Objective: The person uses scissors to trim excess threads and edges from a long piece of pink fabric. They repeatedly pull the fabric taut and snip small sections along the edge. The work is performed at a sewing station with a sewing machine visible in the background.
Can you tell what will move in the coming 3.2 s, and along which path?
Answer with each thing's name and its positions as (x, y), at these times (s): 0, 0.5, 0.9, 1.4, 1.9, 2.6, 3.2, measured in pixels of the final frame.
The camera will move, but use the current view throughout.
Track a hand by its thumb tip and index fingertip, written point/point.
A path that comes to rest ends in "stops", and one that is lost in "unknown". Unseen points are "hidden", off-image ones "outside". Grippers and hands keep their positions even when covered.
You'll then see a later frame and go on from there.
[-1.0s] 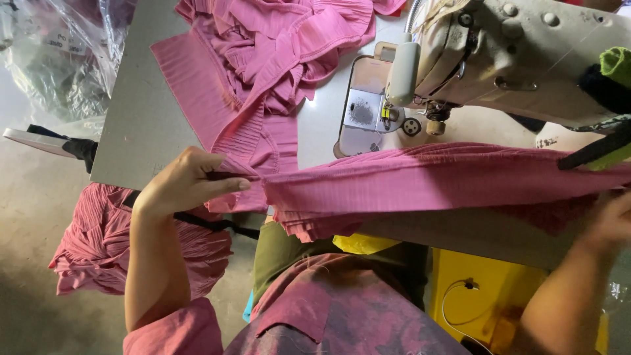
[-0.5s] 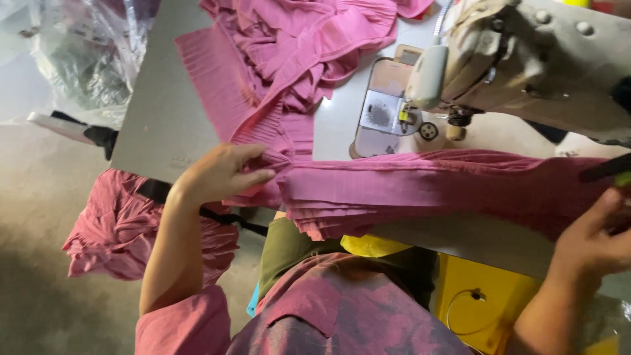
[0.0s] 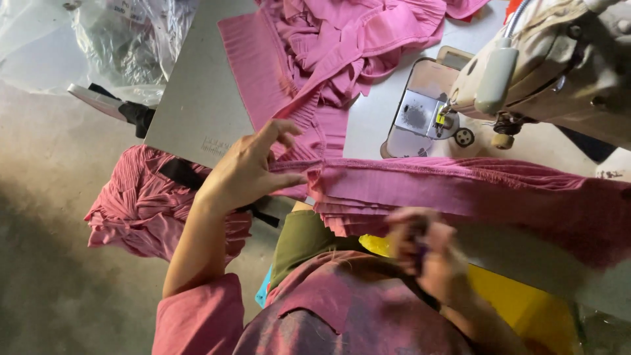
black thread snips: (419, 248) (335, 217) (333, 219) (407, 250) (481, 228) (571, 201) (506, 193)
pink ribbed fabric strip: (468, 195) (459, 194) (457, 195) (479, 203) hidden hidden hidden
pink ribbed fabric strip: (325, 74) (312, 82) (310, 83) (290, 150) (502, 211) (475, 197) (468, 195)
left hand: (304, 181)/(299, 144) (295, 182)/(296, 183) (293, 187)/(294, 186) (317, 246)/(316, 238) (339, 197)/(334, 196) (302, 155)/(293, 145) (302, 167)/(318, 165)
right hand: (442, 234)/(398, 226) (339, 184)/(312, 202) (335, 184)/(310, 202) (381, 241)/(383, 244) outside (574, 202)/(578, 186) (509, 183)/(509, 172)

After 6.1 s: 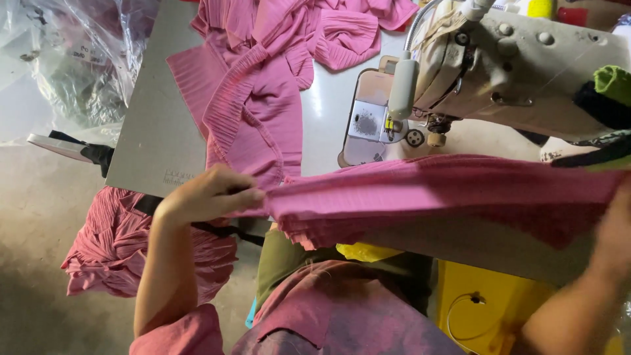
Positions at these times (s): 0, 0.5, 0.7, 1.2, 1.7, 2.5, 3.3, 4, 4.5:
black thread snips: hidden hidden hidden (501, 191) (303, 244) (299, 233) (335, 279) hidden hidden
pink ribbed fabric strip: (444, 190) (439, 200) (436, 195) (433, 193) (425, 196) (423, 198) (445, 195) stops
pink ribbed fabric strip: (232, 94) (225, 99) (224, 106) (216, 107) (211, 108) (201, 111) (237, 164) (334, 231) (402, 255)
left hand: (261, 202)/(251, 211) (248, 220)/(255, 215) (258, 199)/(270, 179) (254, 190)/(266, 193) (258, 192)/(224, 208) (253, 200)/(233, 221) (275, 260)/(301, 230) (210, 267)/(203, 258) (191, 244)/(184, 249)

